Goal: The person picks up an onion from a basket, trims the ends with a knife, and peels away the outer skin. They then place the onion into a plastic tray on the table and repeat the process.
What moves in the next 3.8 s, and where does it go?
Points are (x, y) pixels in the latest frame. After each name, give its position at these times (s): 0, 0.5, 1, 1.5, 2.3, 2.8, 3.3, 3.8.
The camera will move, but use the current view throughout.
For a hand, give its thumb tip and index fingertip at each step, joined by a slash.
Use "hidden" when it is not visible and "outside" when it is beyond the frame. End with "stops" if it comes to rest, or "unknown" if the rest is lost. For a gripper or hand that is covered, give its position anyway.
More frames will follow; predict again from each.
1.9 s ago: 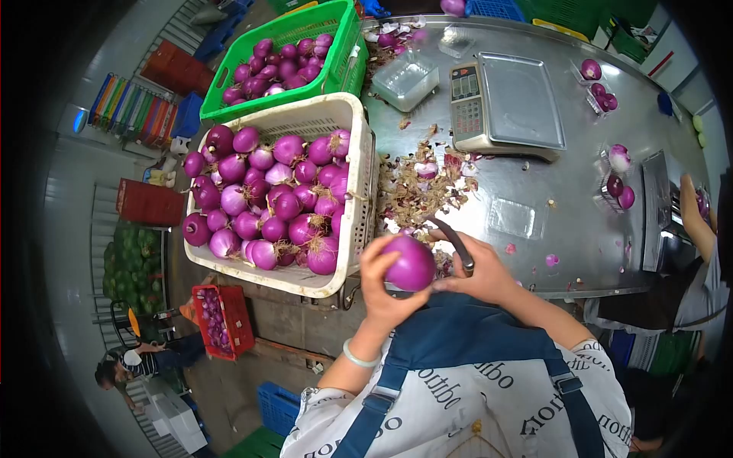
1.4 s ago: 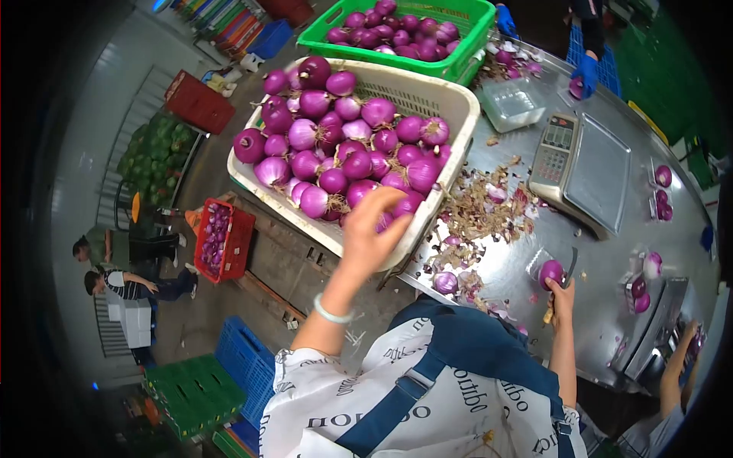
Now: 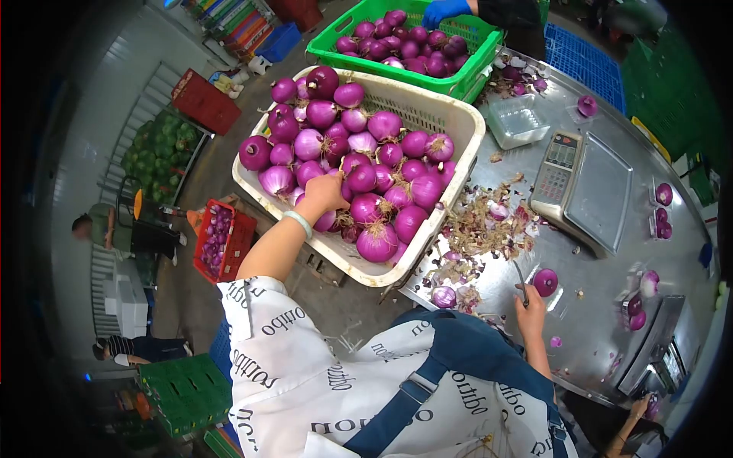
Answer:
curved knife: (522, 285) (508, 293) (489, 304) (520, 291) (508, 296) (489, 297) (518, 279) (580, 295)
purple onion: (339, 190) (388, 214) (466, 297) (460, 290) (469, 275) (478, 299) (496, 287) (563, 304)
left hand: (346, 209)/(337, 178) (384, 227)/(375, 180) (473, 327)/(473, 268) (470, 312)/(465, 269) (444, 267)/(478, 262) (469, 301)/(489, 280) (493, 280)/(498, 269) (549, 298)/(566, 283)
right hand: (518, 298)/(520, 288) (517, 304)/(513, 287) (513, 302)/(506, 278) (489, 312)/(498, 288) (513, 308)/(513, 284) (509, 303)/(509, 276) (492, 311)/(516, 272) (559, 312)/(581, 297)

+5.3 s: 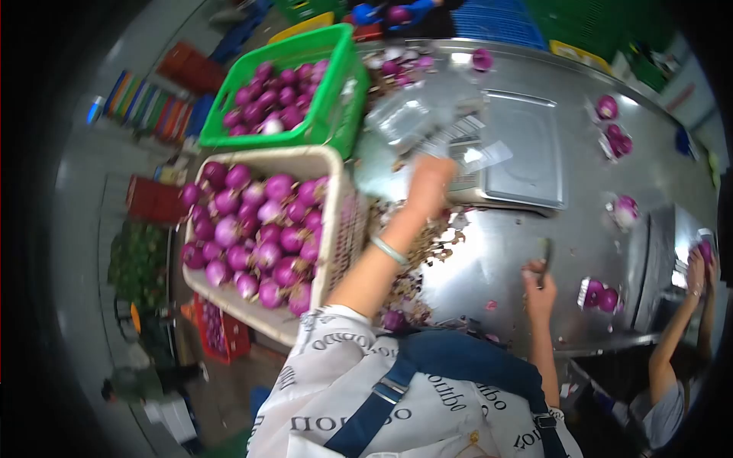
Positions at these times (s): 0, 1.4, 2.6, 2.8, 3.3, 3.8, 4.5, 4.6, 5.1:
curved knife: (544, 262) (374, 301) (375, 338) (367, 326) (372, 337) (385, 341) (391, 312) (387, 317) (385, 304)
purple onion: (267, 254) (252, 248) (337, 318) (338, 325) (356, 319) (357, 329) (343, 338) (355, 336) (336, 346)
clear plastic tray: (472, 147) (501, 263) stops
left hand: (445, 178)/(447, 175) (262, 252)/(246, 237) (367, 326)/(320, 298) (367, 328)/(318, 314) (332, 331)/(367, 297) (345, 340)/(362, 305) (369, 353)/(326, 326) (376, 354)/(338, 323) (342, 361)/(330, 339)
right hand: (525, 277)/(528, 268) (364, 316)/(358, 310) (400, 333)/(378, 315) (400, 324)/(378, 303) (363, 348)/(361, 312) (413, 331)/(392, 314) (371, 353)/(377, 310) (368, 352)/(378, 305) (369, 332)/(382, 288)

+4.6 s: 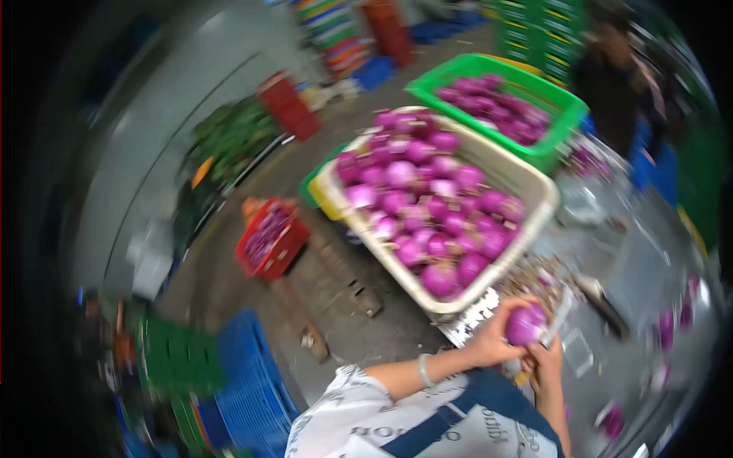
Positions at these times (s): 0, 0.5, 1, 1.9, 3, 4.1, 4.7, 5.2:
curved knife: (554, 324) (537, 318) (538, 359) hidden (556, 332) (539, 331) (520, 334) (544, 330)
purple onion: (526, 325) (508, 324) (523, 319) (579, 349) stops
purple onion: (416, 219) (416, 219) (416, 219) (416, 219) (422, 227) (495, 312) (504, 319) (499, 305)
left hand: (529, 349)/(529, 307) (497, 342)/(510, 317) (522, 342)/(534, 332) (517, 325)/(525, 310) (430, 235)/(433, 212) (505, 330)/(511, 287) (512, 338)/(519, 295) (511, 323)/(505, 280)
right hand: (529, 343)/(540, 314) (513, 333)/(534, 306) (529, 334)/(550, 308) (574, 352)/(591, 343) (552, 344)/(553, 337) (540, 342)/(541, 315) (540, 337)/(539, 311) (549, 339)/(553, 310)

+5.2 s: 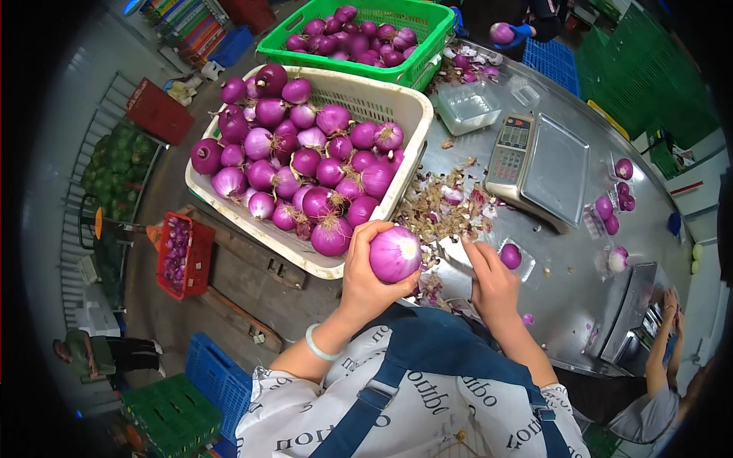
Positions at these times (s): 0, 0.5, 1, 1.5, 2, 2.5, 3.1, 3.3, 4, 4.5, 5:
curved knife: (460, 264) (504, 255) (443, 277) (489, 281) (540, 265) (572, 265) (599, 217) (594, 227) (591, 269) (573, 347) (572, 344)
purple onion: (510, 256) (510, 256) (510, 256) (510, 256) (510, 256) (531, 238) (548, 176) (548, 176) (567, 233) (580, 307) (597, 302)
purple onion: (394, 254) (446, 273) (449, 277) (477, 277) (536, 272) (557, 246) (569, 184) (569, 184) (587, 244) (583, 324) (592, 321)
clear plastic tray: (515, 261) (515, 261) (515, 261) (515, 261) (515, 265) (542, 244) (558, 183) (558, 183) (576, 241) (584, 318) (592, 312)
left hand: (415, 271)/(388, 226) (427, 274)/(446, 255) (427, 286)/(434, 248) (465, 287)/(457, 254) (498, 260)/(495, 245) (521, 234)/(520, 226) (522, 167)/(513, 152) (513, 181)/(508, 170) (550, 237)/(554, 227) (558, 223)/(564, 212) (471, 122)/(466, 117)
right hand: (472, 271)/(463, 241) (472, 265)/(477, 251) (471, 275)/(465, 257) (465, 302)/(484, 259) (528, 279)/(541, 269) (558, 270)/(563, 265) (587, 211)/(591, 210) (584, 222)/(585, 223) (584, 267)/(583, 258) (576, 339)/(575, 336) (576, 333)/(578, 334)

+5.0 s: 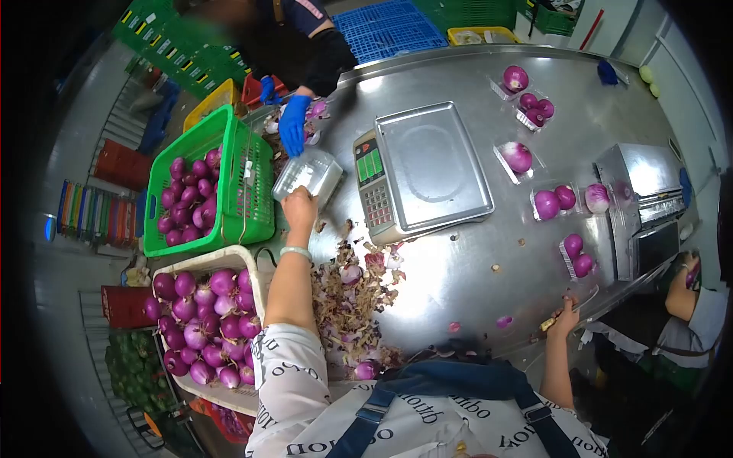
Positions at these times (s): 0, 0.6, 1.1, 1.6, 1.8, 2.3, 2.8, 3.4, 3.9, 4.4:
curved knife: (569, 309) (486, 266) (478, 292) (405, 338) (385, 341) (324, 392) (327, 384) (357, 402) (342, 404) (357, 360)
dark purple onion: hidden hidden (153, 367) (161, 343) (163, 341) (261, 402) (310, 412) (337, 395) (329, 385) (324, 389)
clear plastic tray: (305, 180) (456, 278) (447, 283) stops
left hand: (314, 198)/(307, 198) (426, 330)/(431, 323) (219, 370)/(197, 361) (177, 336)/(166, 345) (174, 330)/(160, 336) (271, 412)/(262, 368) (317, 431)/(304, 391) (308, 417)/(325, 383) (292, 411)/(310, 383) (299, 427)/(288, 389)
right hand: (567, 297)/(572, 294) (472, 288)/(476, 280) (481, 313)/(482, 302) (409, 344)/(403, 334) (394, 346)/(386, 339) (339, 379)/(304, 375) (357, 383)/(326, 375) (332, 414)/(332, 404) (365, 393)/(340, 386) (390, 369)/(365, 355)

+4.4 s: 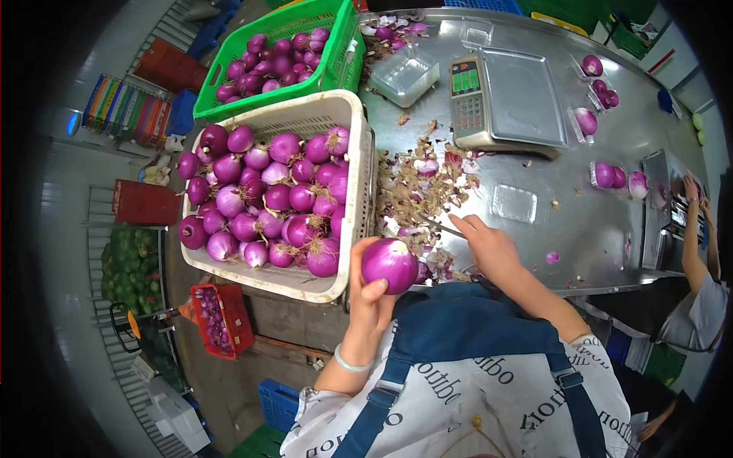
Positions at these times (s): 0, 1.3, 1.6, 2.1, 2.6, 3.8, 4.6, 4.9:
curved knife: (447, 229) (526, 189) (503, 202) (489, 205) (470, 210) (415, 267) (451, 266) (429, 268)
dark purple onion: (389, 266) (518, 201) stops
purple onion: (199, 190) (199, 190) (199, 190) (199, 190) (196, 188) (400, 276) (408, 260) (419, 272)
left hand: (384, 282)/(373, 237) (244, 225)/(232, 218) (239, 190)/(214, 178) (201, 181)/(186, 180) (204, 191)/(187, 184) (401, 295)/(392, 241) (401, 272)/(402, 232) (416, 290)/(415, 238)
right hand: (478, 245)/(458, 223) (518, 210)/(524, 190) (501, 217)/(500, 195) (493, 219)/(490, 202) (471, 214)/(465, 200) (449, 248)/(422, 232) (469, 252)/(448, 233) (460, 259)/(437, 239)

